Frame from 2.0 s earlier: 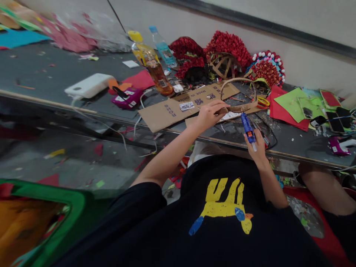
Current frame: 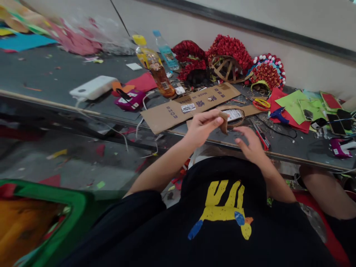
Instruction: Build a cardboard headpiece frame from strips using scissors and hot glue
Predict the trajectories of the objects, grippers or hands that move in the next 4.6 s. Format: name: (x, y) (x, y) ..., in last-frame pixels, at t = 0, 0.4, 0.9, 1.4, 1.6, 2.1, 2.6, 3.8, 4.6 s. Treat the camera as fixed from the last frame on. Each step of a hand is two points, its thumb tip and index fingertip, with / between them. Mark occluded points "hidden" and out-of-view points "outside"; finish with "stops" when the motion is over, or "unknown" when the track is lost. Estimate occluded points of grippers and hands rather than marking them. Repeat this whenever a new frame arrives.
cardboard ring frame with cross strip: (230, 119) (230, 122) (235, 119) (235, 119) (236, 117) (237, 115) (237, 115) (243, 120) (241, 126)
left hand: (222, 118)/(228, 118) (233, 123)/(234, 122) (227, 110)/(224, 115) (230, 121)/(229, 123) (231, 123)/(230, 124) (233, 125)/(233, 126) (233, 126)/(233, 127) (237, 136)/(238, 135) (242, 141)/(239, 137)
right hand: (236, 140)/(233, 133) (229, 145)/(229, 143) (250, 130)/(246, 133) (244, 135)/(241, 142) (244, 135)/(241, 142) (244, 135)/(241, 142) (244, 135)/(241, 142) (246, 135)/(248, 131) (242, 139)/(242, 135)

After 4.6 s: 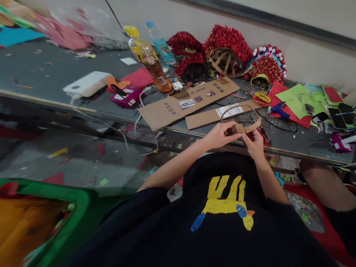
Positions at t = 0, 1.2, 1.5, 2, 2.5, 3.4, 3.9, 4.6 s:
cardboard ring frame with cross strip: (241, 121) (240, 121) (240, 121) (241, 120) (242, 121) (241, 116) (240, 115) (234, 105)
left hand: (242, 136)/(239, 132) (241, 133)/(239, 132) (242, 134)/(241, 133) (241, 135)/(239, 134) (240, 123)/(237, 123) (238, 119)/(236, 119) (239, 120)/(236, 118) (232, 111)/(228, 111)
right hand: (242, 134)/(242, 130) (239, 136)/(241, 139) (239, 137)/(241, 140) (239, 137)/(240, 140) (263, 138)/(262, 135) (261, 128)/(255, 132) (261, 127)/(255, 133) (246, 134)/(243, 139)

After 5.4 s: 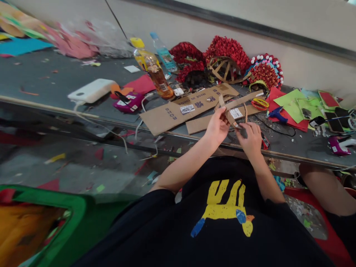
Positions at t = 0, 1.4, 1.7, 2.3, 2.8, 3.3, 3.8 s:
cardboard ring frame with cross strip: (234, 111) (236, 120) (235, 123) (234, 125) (234, 126) (236, 127) (236, 145)
left hand: (225, 107)/(225, 108) (230, 110)/(230, 98) (236, 112)/(237, 107) (233, 114)/(234, 111) (234, 114)/(235, 112) (239, 115)/(237, 113) (242, 125)/(241, 120)
right hand: (237, 130)/(238, 125) (252, 110)/(250, 106) (250, 114)/(248, 110) (249, 116)/(246, 113) (249, 116)/(247, 113) (243, 117)/(241, 113) (238, 123)/(236, 131)

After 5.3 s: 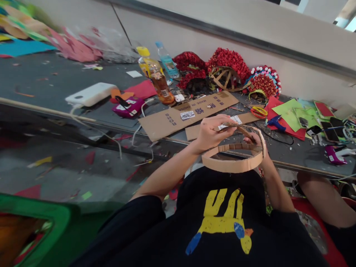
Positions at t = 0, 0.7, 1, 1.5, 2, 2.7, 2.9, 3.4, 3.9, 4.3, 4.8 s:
cardboard ring frame with cross strip: (234, 151) (238, 155) (242, 156) (242, 159) (240, 160) (241, 159) (240, 160) (239, 160) (240, 160) (238, 158) (236, 152)
left hand: (235, 129)/(238, 126) (243, 137)/(245, 135) (245, 140)/(246, 135) (240, 141)/(242, 137) (239, 143)/(240, 141) (240, 143)/(241, 135) (241, 145)/(242, 138) (241, 144)/(241, 142) (241, 144)/(241, 140) (241, 140)/(240, 137) (241, 138)/(238, 135)

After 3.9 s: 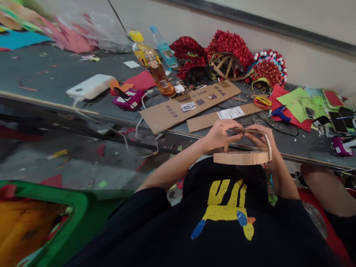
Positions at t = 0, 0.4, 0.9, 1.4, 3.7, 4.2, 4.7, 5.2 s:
cardboard ring frame with cross strip: (243, 151) (240, 150) (238, 144) (228, 107) (233, 107) (231, 108) (235, 109) (240, 114)
left hand: (244, 136)/(243, 131) (243, 131)/(243, 128) (244, 129)/(241, 126) (237, 102)/(234, 107) (228, 101)/(226, 102) (227, 100)/(226, 103) (230, 103)/(229, 105) (233, 104)/(232, 104)
right hand: (244, 134)/(243, 132) (245, 134)/(243, 133) (254, 128)/(246, 131) (268, 103)/(256, 107) (242, 105)/(244, 102) (244, 107)/(244, 103) (245, 107)/(246, 106) (249, 108)/(249, 107)

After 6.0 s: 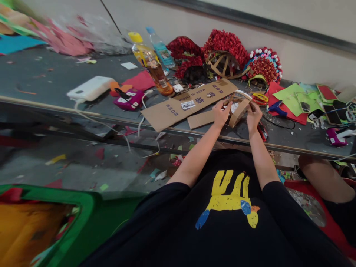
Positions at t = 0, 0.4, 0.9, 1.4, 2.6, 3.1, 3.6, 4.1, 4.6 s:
cardboard ring frame with cross strip: (238, 111) (240, 113) (241, 108) (252, 112) (248, 114) (249, 114) (244, 111) (234, 91) (235, 91)
left hand: (232, 102)/(231, 101) (232, 102)/(231, 100) (224, 98)/(219, 94) (258, 126)/(256, 119) (247, 124)/(247, 117) (244, 130)/(243, 127) (244, 127)/(242, 124) (238, 101)/(235, 103) (238, 102)/(234, 104)
right hand: (248, 104)/(247, 101) (252, 105)/(251, 100) (254, 106)/(253, 103) (260, 124)/(258, 123) (252, 126)/(251, 128) (251, 128)/(251, 130) (245, 127)/(245, 128) (235, 101)/(237, 105) (235, 102)/(237, 105)

